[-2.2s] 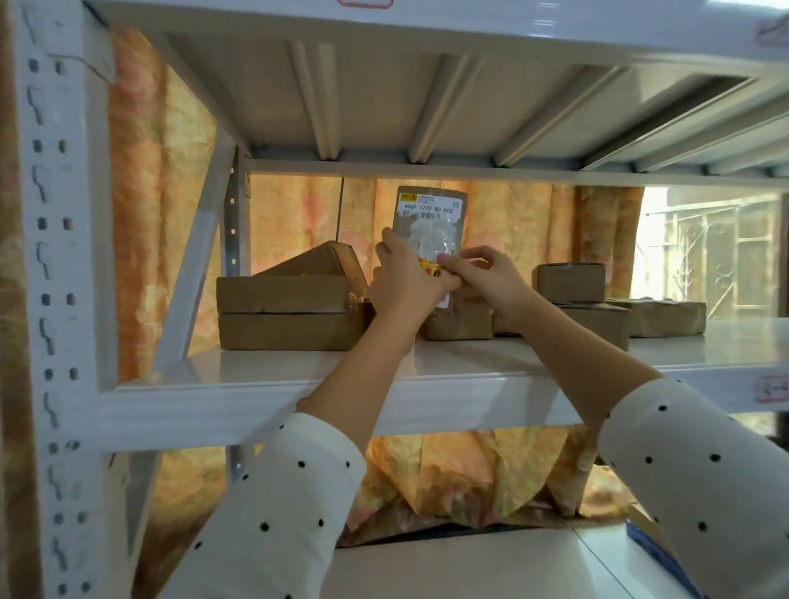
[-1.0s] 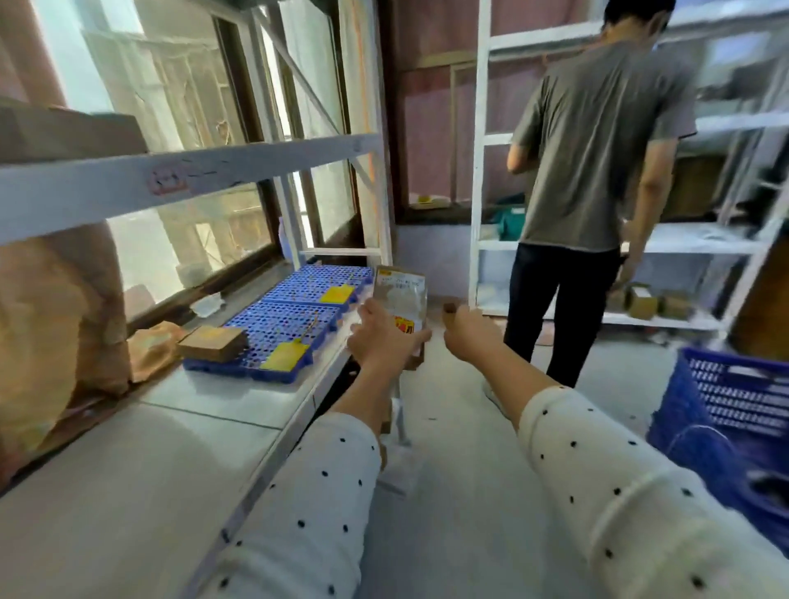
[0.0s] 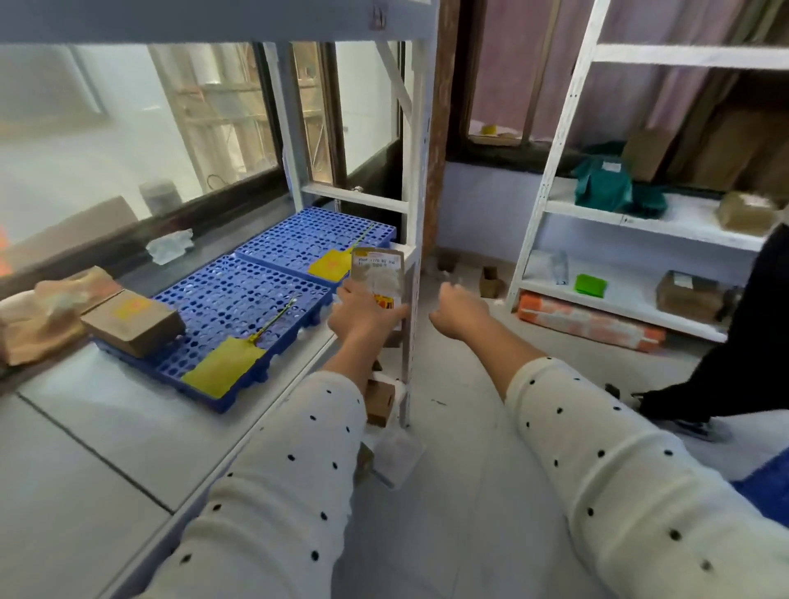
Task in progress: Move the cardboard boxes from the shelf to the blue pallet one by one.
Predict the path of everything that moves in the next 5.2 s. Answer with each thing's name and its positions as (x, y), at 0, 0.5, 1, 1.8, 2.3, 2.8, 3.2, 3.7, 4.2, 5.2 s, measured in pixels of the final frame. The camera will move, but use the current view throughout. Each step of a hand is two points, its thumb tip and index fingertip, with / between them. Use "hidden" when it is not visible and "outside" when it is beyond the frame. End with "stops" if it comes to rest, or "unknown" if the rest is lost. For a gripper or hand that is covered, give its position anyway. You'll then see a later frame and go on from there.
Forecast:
cardboard box with silvery torn label and yellow sticker: (377, 290) (294, 262) (219, 264) (199, 275) (192, 277) (198, 288) stops
left hand: (409, 304)/(343, 281) (322, 264)/(264, 267) (243, 259)/(170, 279) (223, 266)/(153, 277) (206, 266)/(145, 282) (187, 223)/(143, 224) (243, 205)/(185, 196) (336, 167)/(273, 147) (429, 204)/(362, 170) unknown
right hand: (432, 308)/(445, 286) (333, 258)/(337, 238) (244, 261)/(240, 240) (220, 275)/(200, 268) (208, 269)/(192, 262) (203, 216)/(190, 199) (258, 190)/(245, 155) (367, 150)/(344, 96) (458, 176)/(432, 127) unknown

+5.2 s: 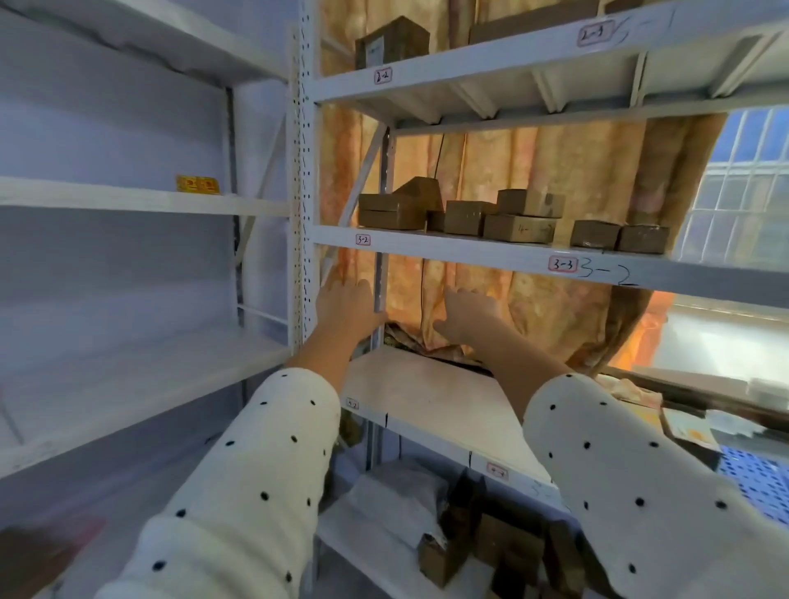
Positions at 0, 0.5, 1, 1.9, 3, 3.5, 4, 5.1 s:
small cardboard box with orange-marked label: (435, 221) (435, 221) (435, 221) (435, 221) (435, 221) (435, 221) (435, 227) (403, 206)
larger plain brown cardboard box: (417, 194) (417, 194) (417, 194) (395, 190) (390, 188) (383, 191) (369, 192) (369, 192)
left hand: (391, 309)/(365, 296) (363, 250)/(349, 239) (360, 224)/(351, 216) (419, 184)/(423, 179) (413, 197)/(419, 189) (426, 199)/(430, 198) (431, 207)/(428, 211) (393, 216)/(374, 189)
right hand: (435, 317)/(448, 296) (409, 245)/(420, 232) (405, 222)/(416, 217) (423, 198)/(429, 201) (421, 216)/(439, 210) (422, 219)/(432, 210) (432, 207)/(434, 214) (396, 192)/(405, 200)

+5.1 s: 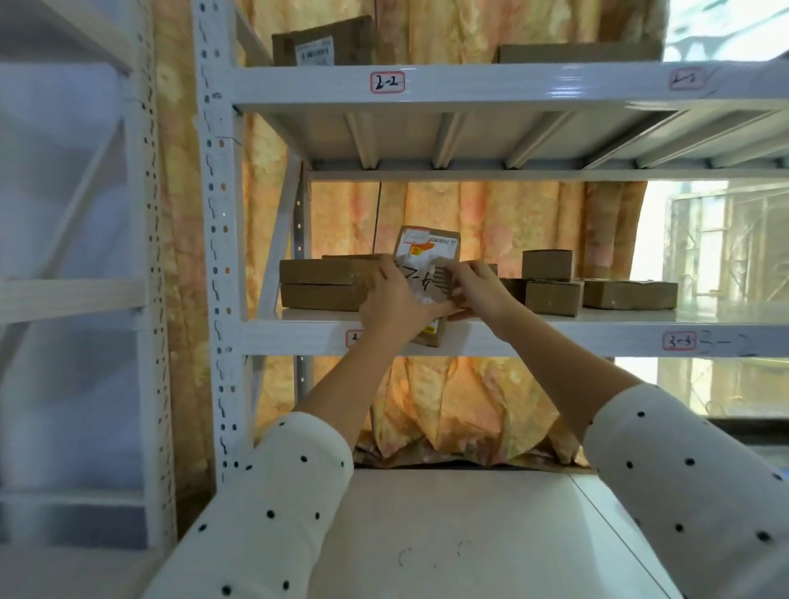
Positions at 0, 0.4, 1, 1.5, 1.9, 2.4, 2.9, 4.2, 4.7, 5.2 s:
small cardboard box with orange-marked label: (425, 279) (503, 367) (722, 534) outside outside outside outside (732, 481) (733, 480) (761, 487)
left hand: (460, 301)/(388, 257) (527, 408)/(458, 337) outside/(662, 488) outside outside outside outside/(777, 468) (762, 477)/(708, 462) (755, 469)/(702, 458) outside/(780, 459)
right hand: (449, 262)/(448, 272) (567, 387)/(568, 409) outside outside outside outside outside (776, 486)/(763, 487) (781, 486)/(757, 475) outside

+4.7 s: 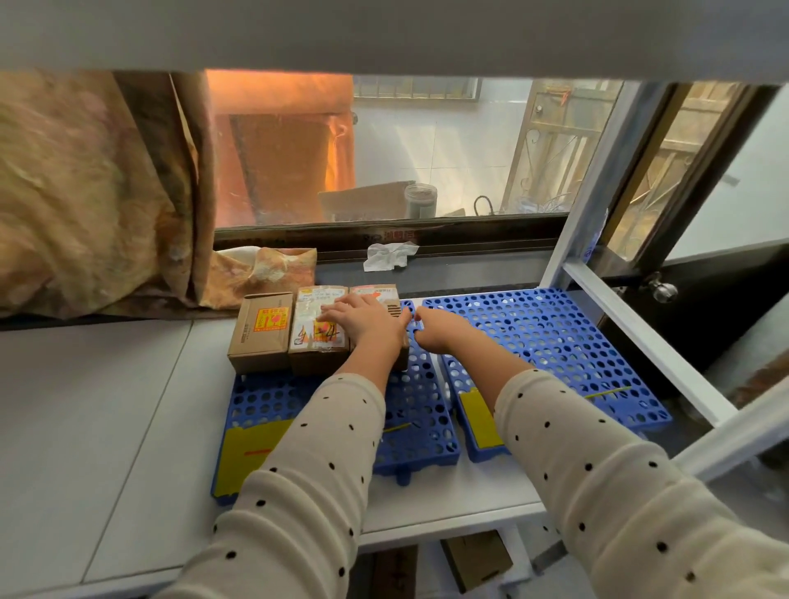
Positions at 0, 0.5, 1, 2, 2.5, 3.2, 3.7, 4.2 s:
left hand: (404, 311)/(349, 296) (427, 343)/(378, 318) (433, 439)/(352, 360) unknown
right hand: (422, 333)/(416, 314) (434, 349)/(448, 306) (489, 458)/(512, 345) unknown

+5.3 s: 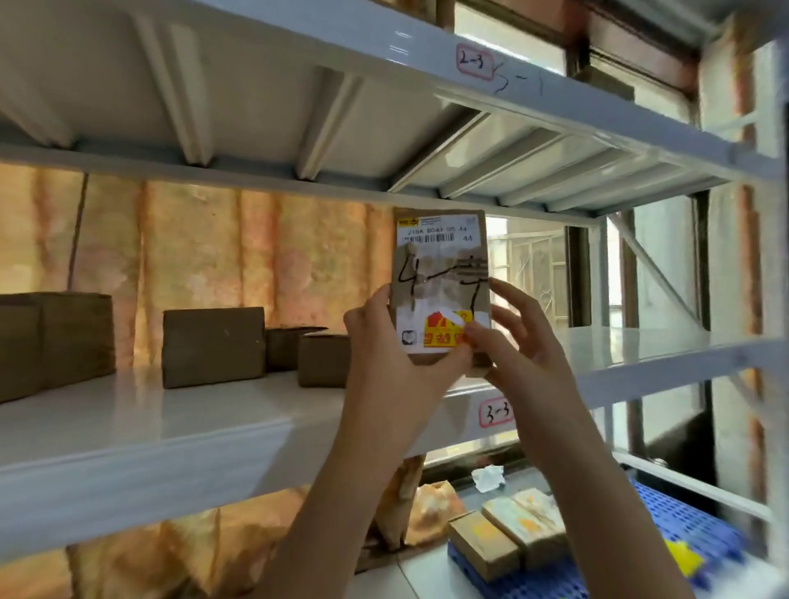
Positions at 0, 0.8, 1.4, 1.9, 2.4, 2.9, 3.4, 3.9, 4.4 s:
cardboard box marked 4-7 with yellow sticker: (440, 287) outside outside (624, 508) (554, 495) (550, 494) (556, 493) stops
left hand: (473, 341)/(404, 275) outside/(778, 525) outside/(744, 558) (675, 536)/(594, 495) (592, 502)/(530, 481) (579, 490)/(524, 483) (578, 477)/(522, 476) (558, 449)/(531, 444) (644, 465)/(602, 447)
right hand: (464, 322)/(484, 276) outside outside (692, 550)/(685, 523) (597, 517)/(590, 496) (587, 513)/(574, 505) (590, 504)/(574, 497) (587, 452)/(580, 442) (670, 468)/(652, 441)

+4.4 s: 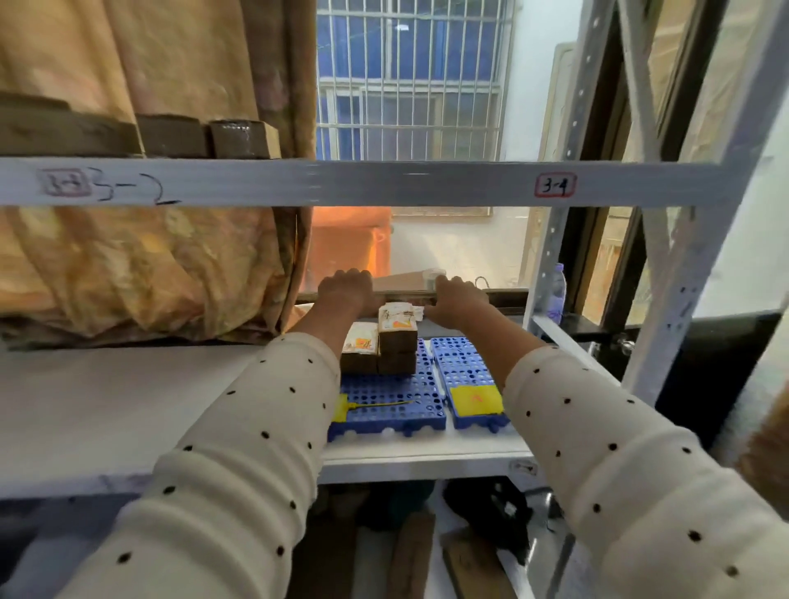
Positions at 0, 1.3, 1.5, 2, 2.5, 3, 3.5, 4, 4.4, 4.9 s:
cardboard box marked 4-4: (68, 136) (68, 136) (68, 136) (68, 136) (68, 136) (68, 136) (70, 143) (41, 94) (4, 70) (35, 66)
left hand: (383, 295)/(364, 273) outside outside outside outside outside outside/(13, 128) outside outside outside
right hand: (424, 305)/(440, 281) (70, 433)/(117, 334) (72, 379)/(122, 294) (25, 275)/(75, 229) outside (1, 87)/(40, 94) (29, 104)/(43, 138) outside/(29, 86) outside (49, 81)/(90, 99)

